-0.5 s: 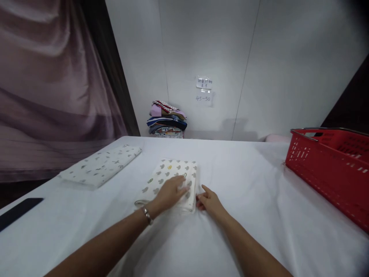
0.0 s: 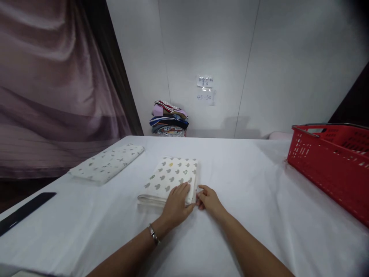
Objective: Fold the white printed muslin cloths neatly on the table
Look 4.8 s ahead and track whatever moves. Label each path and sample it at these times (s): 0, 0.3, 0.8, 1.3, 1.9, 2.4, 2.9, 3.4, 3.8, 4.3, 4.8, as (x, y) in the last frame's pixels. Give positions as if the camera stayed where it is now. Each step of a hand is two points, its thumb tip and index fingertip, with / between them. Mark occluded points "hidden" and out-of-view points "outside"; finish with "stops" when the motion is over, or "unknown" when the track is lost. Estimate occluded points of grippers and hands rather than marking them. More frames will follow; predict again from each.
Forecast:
left hand: (192, 203)/(192, 187) (190, 197)/(191, 190) (190, 197)/(192, 190) (185, 195)/(188, 186) (182, 194)/(184, 184) (184, 197)/(187, 186) (190, 205)/(192, 191) (187, 198)/(188, 188) (174, 181)/(173, 177) (156, 178)/(152, 175) (156, 175)/(153, 177)
right hand: (197, 195)/(197, 187) (196, 194)/(194, 193) (193, 193)/(195, 197) (193, 195)/(189, 192) (193, 193)/(196, 200) (192, 196)/(195, 199) (193, 197)/(195, 201) (194, 192)/(192, 191) (200, 184)/(199, 181) (192, 174)/(196, 178) (194, 175)/(196, 179)

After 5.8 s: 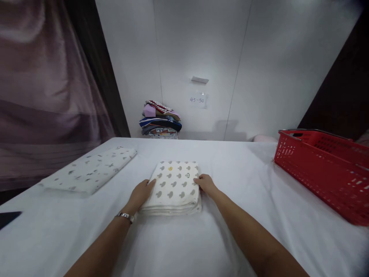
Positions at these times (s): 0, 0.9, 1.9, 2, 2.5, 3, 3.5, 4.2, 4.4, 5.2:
left hand: (154, 179)/(152, 185) (162, 185)/(159, 176) (153, 198)/(150, 191) (152, 198)/(150, 192) (152, 201)/(150, 194) (153, 202)/(155, 188) (152, 201)/(158, 190) (154, 173)/(153, 166) (158, 168)/(159, 163) (170, 201)/(170, 190)
right hand: (194, 180)/(196, 182) (180, 173)/(187, 162) (176, 199)/(182, 184) unknown

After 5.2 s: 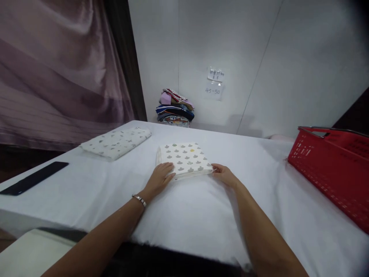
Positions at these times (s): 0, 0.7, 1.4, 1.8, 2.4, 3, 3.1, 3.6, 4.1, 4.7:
left hand: (174, 174)/(175, 167) (173, 177)/(174, 170) (177, 176)/(181, 170) (174, 175)/(178, 171) (168, 179)/(176, 173) (157, 168)/(160, 169) (157, 165)/(159, 168) (162, 164)/(160, 168) (166, 162)/(162, 165) (159, 162)/(159, 160)
right hand: (212, 174)/(210, 166) (210, 171)/(209, 167) (210, 171)/(209, 165) (211, 171)/(209, 168) (210, 171)/(209, 163) (193, 181)/(189, 169) stops

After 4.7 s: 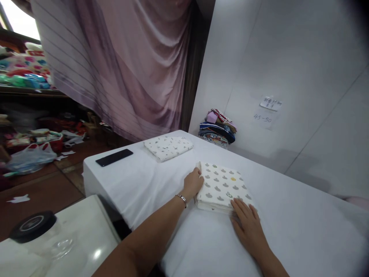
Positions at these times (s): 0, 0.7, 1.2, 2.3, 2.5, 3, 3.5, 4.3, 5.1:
left hand: (200, 178)/(200, 176) (202, 173)/(201, 168) (199, 174)/(196, 170) (199, 184)/(196, 177) (199, 185)/(196, 177) (199, 186)/(197, 179) (199, 186)/(198, 182) (199, 183)/(198, 181) (201, 185)/(207, 183)
right hand: (234, 218)/(231, 202) (236, 218)/(231, 202) (237, 219)/(231, 202) (238, 220)/(232, 203) (237, 215)/(232, 202) (208, 175)/(207, 169) (201, 171)/(202, 166) (198, 176)/(199, 170) (230, 183)/(231, 176)

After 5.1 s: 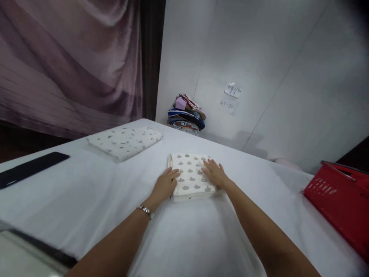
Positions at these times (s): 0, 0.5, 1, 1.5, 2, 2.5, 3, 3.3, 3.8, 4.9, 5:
folded white muslin cloth with grey and yellow prints: (192, 175) (193, 175) (195, 176) (194, 176) (191, 177) (192, 179) (193, 178) (197, 177) (198, 176) (220, 185) (220, 183)
left hand: (174, 180)/(180, 175) (175, 179)/(181, 174) (192, 180)/(193, 172) (192, 188)/(192, 177) (196, 175)/(192, 165) (186, 161)/(180, 158) (186, 161)/(181, 157) (187, 161)/(181, 157) (181, 164)/(174, 157) (190, 186)/(190, 189) (191, 185)/(191, 189)
right hand: (202, 170)/(203, 163) (205, 177)/(204, 171) (202, 184)/(200, 176) (197, 160)/(199, 153) (195, 163)/(198, 157) (195, 162)/(197, 157) (200, 160)/(202, 156) (210, 171)/(215, 165) unknown

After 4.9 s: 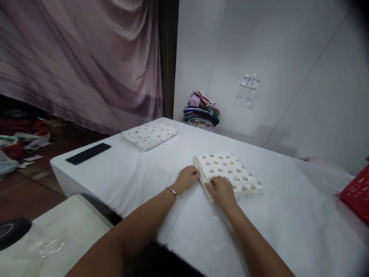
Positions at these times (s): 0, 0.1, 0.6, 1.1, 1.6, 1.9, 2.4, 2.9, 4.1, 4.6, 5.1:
left hand: (199, 174)/(199, 176) (200, 173)/(199, 176) (201, 174)/(201, 177) (199, 173)/(200, 176) (200, 172)/(201, 175) (199, 166)/(198, 170) (204, 165)/(200, 165) (202, 168)/(197, 168) stops

